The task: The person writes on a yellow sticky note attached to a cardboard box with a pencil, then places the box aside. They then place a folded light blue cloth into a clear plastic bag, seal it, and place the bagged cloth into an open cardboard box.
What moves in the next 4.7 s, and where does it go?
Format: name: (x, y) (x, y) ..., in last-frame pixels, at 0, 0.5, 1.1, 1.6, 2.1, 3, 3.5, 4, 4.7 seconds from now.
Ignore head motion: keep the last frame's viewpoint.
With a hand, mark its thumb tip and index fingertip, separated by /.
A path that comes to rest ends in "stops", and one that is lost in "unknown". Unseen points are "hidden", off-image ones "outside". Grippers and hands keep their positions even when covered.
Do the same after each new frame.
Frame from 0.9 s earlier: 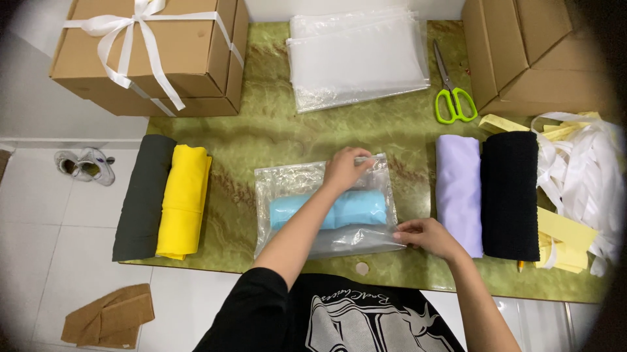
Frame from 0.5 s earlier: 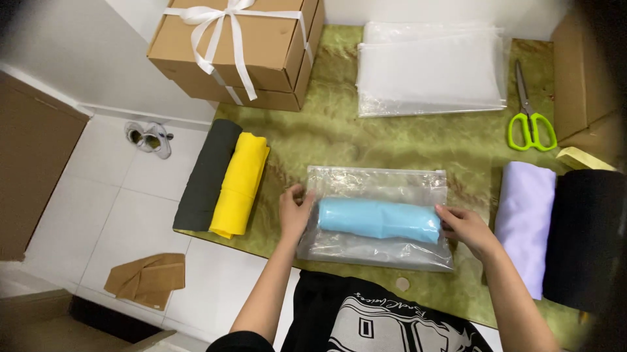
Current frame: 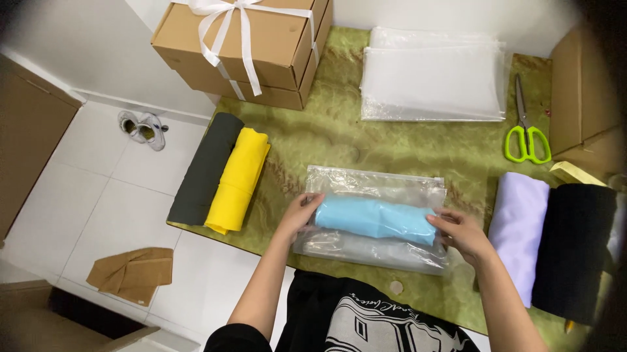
left hand: (324, 194)/(319, 195) (314, 185)/(315, 186) (316, 205)/(312, 209) (312, 240)/(306, 236) (342, 175)/(331, 157) outside outside unknown
right hand: (427, 218)/(436, 213) (427, 204)/(435, 204) (433, 226)/(439, 221) (436, 269)/(438, 244) (485, 215)/(491, 196) unknown

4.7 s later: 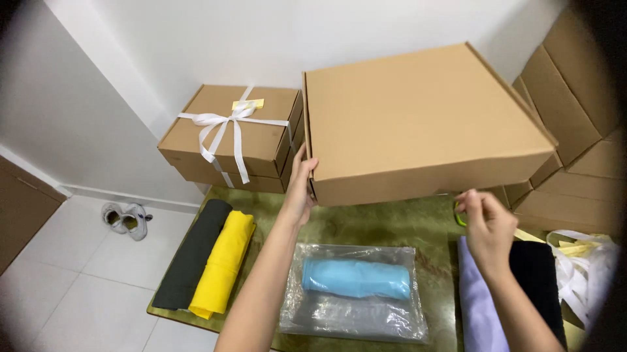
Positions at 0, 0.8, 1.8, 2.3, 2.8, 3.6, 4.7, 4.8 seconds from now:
clear plastic bag with light blue cloth: (355, 288) (355, 288) (355, 288) (355, 288) (355, 288) (362, 289) (312, 282) (324, 264)
plain brown cardboard box with hinged lid: (416, 127) (403, 192) (407, 185) (392, 161) (386, 165) (388, 187) stops
left hand: (314, 160)/(308, 143) (325, 197)/(318, 193) (324, 207)/(318, 203) (315, 196)/(312, 193) (303, 216)/(304, 216) (318, 263)/(292, 265) (261, 263)/(252, 266) (270, 252)/(262, 253)
right hand: (472, 192)/(459, 209) (440, 238)/(435, 247) (482, 137)/(472, 145) (415, 71)/(422, 60) (436, 145)/(431, 143) (407, 273)/(418, 286) (367, 280)/(370, 264) (385, 261)/(386, 251)

